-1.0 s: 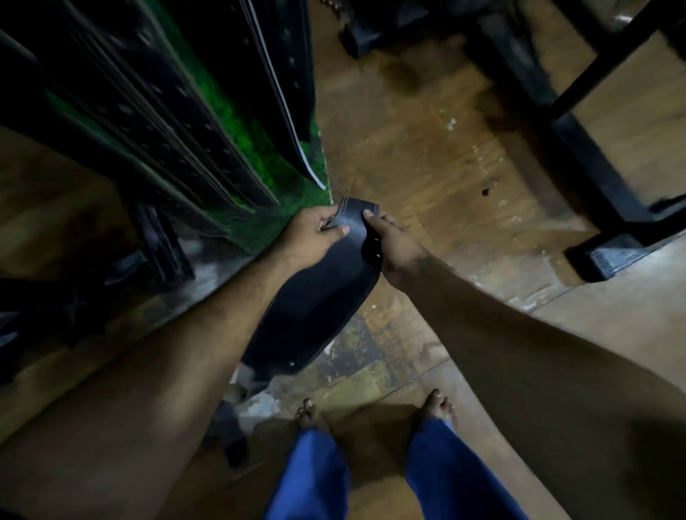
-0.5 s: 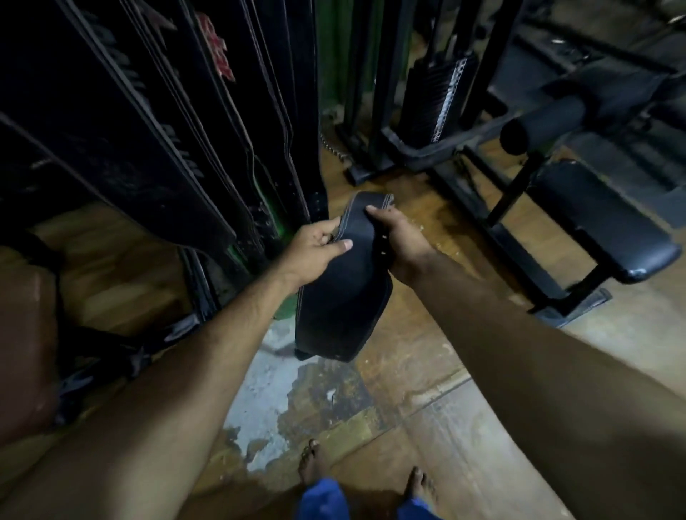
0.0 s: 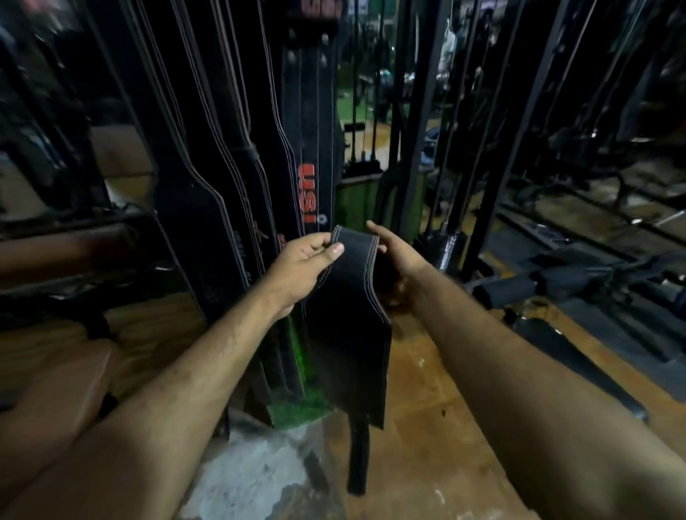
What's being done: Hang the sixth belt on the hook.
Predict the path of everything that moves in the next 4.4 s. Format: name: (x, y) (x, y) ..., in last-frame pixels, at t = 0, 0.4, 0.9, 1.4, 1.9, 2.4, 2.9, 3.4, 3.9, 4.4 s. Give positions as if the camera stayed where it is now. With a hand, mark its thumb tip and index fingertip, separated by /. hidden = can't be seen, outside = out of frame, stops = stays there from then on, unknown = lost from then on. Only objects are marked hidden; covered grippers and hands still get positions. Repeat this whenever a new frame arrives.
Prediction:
black leather weightlifting belt: (348, 359) (327, 380) (271, 362) (168, 321) (151, 274) (169, 280) (168, 283) (122, 318) (140, 323) (166, 326)
left hand: (340, 250)/(354, 246) (325, 185)/(322, 204) (215, 102)/(225, 79) outside (149, 151)/(162, 153) outside/(125, 19) (158, 199)/(152, 179) outside outside outside
right hand: (363, 223)/(346, 252) (339, 129)/(338, 131) (201, 19)/(194, 20) outside outside outside outside outside (58, 162)/(58, 149) (136, 264)/(163, 242)

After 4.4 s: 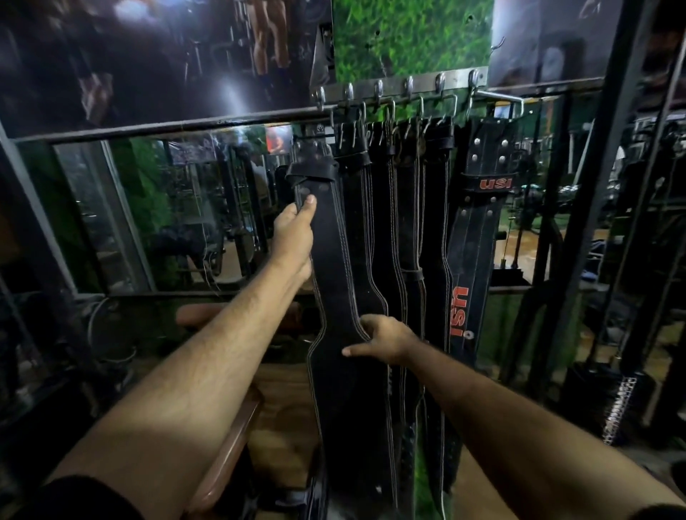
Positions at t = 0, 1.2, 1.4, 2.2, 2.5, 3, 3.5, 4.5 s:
black leather weightlifting belt: (352, 405) (318, 345) (322, 335) (311, 313) (315, 319) (313, 326) (327, 334) (353, 371)
left hand: (318, 201)/(323, 201) (304, 129)/(298, 139) (300, 118)/(300, 144) (299, 106)/(310, 113) (310, 114)/(317, 118) (317, 170)/(322, 171) (332, 286)/(323, 299) (334, 466)/(331, 449)
right hand: (338, 352)/(351, 336) (319, 140)/(329, 146) (320, 139)/(328, 141) (318, 113)/(319, 125) (324, 113)/(327, 128) (319, 195)/(325, 195) (333, 302)/(335, 299) (337, 458)/(349, 452)

